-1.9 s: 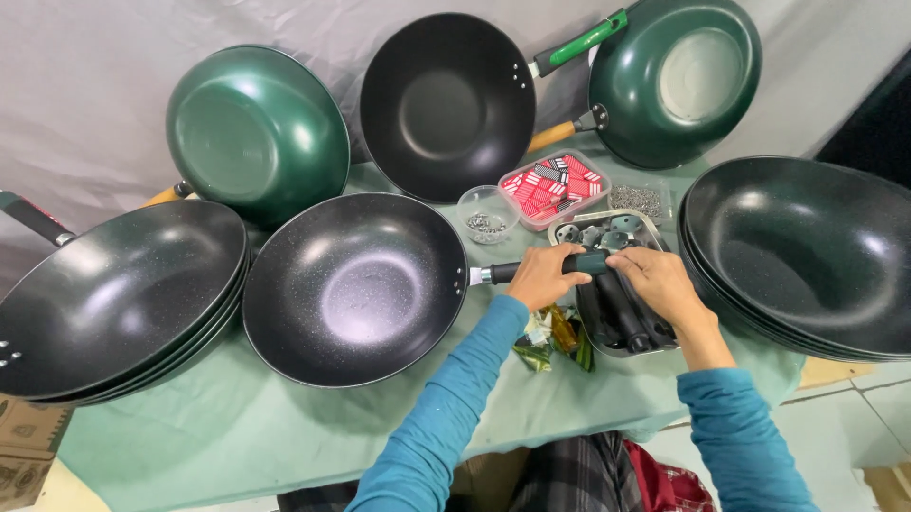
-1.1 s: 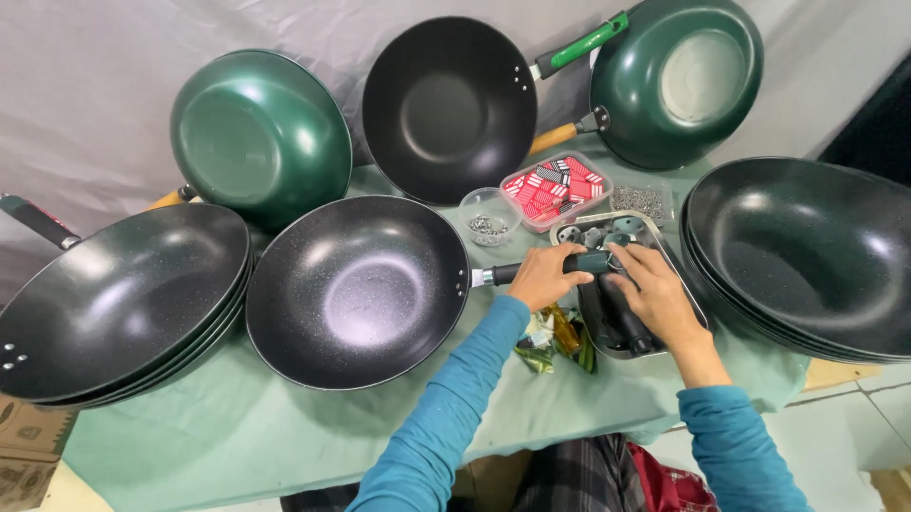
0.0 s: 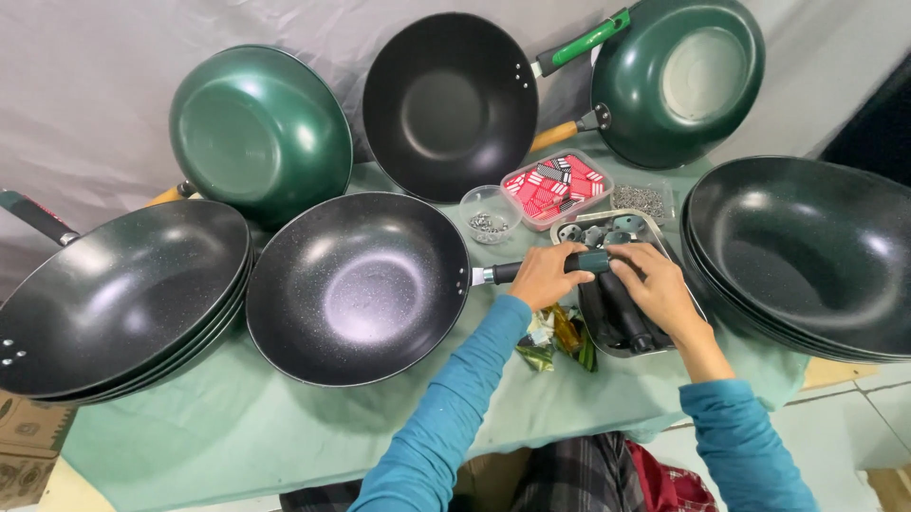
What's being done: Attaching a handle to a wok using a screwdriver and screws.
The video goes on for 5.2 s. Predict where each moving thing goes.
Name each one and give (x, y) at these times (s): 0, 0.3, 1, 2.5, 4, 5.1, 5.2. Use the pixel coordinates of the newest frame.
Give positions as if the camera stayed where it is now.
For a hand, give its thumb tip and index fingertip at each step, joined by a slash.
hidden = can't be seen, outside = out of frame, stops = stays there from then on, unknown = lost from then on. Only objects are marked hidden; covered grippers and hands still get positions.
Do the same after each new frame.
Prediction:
left hand: (589, 270)/(583, 244) (588, 273)/(584, 247) (590, 270)/(585, 244) (589, 273)/(584, 248) (591, 272)/(584, 245) (547, 231)/(551, 225) (536, 226)/(543, 224)
right hand: (613, 262)/(608, 250) (614, 265)/(607, 259) (611, 271)/(607, 249) (612, 250)/(619, 270) (612, 254)/(612, 260) (595, 205)/(595, 205) (584, 198)/(583, 197)

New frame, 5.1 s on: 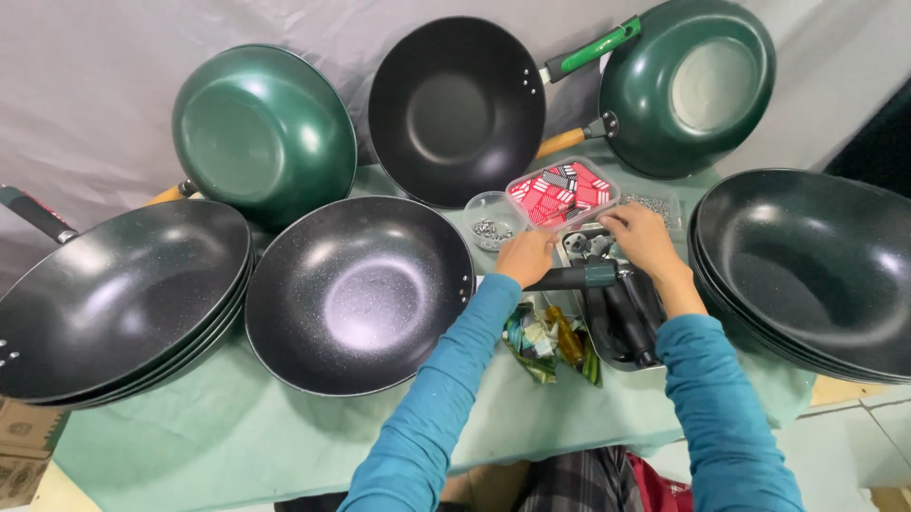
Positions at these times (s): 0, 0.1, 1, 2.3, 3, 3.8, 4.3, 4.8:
red and white patterned tag: hidden hidden hidden (558, 219) (556, 220) (515, 264) (499, 304) (485, 322)
small silver metal fastener: hidden hidden hidden hidden (636, 191) (539, 261) (525, 292) (506, 313)
left hand: (551, 243)/(556, 236) (540, 237)/(547, 235) (533, 228)/(534, 223) (573, 206)/(564, 204) (562, 212)/(567, 211) (523, 272)/(522, 265) (503, 300)/(507, 302) (483, 319)/(487, 308)
right hand: (601, 217)/(601, 217) (590, 209)/(589, 208) (555, 204)/(562, 198) (639, 211)/(639, 213) (643, 188)/(643, 189) (546, 252)/(551, 252) (527, 293)/(528, 286) (512, 315)/(512, 298)

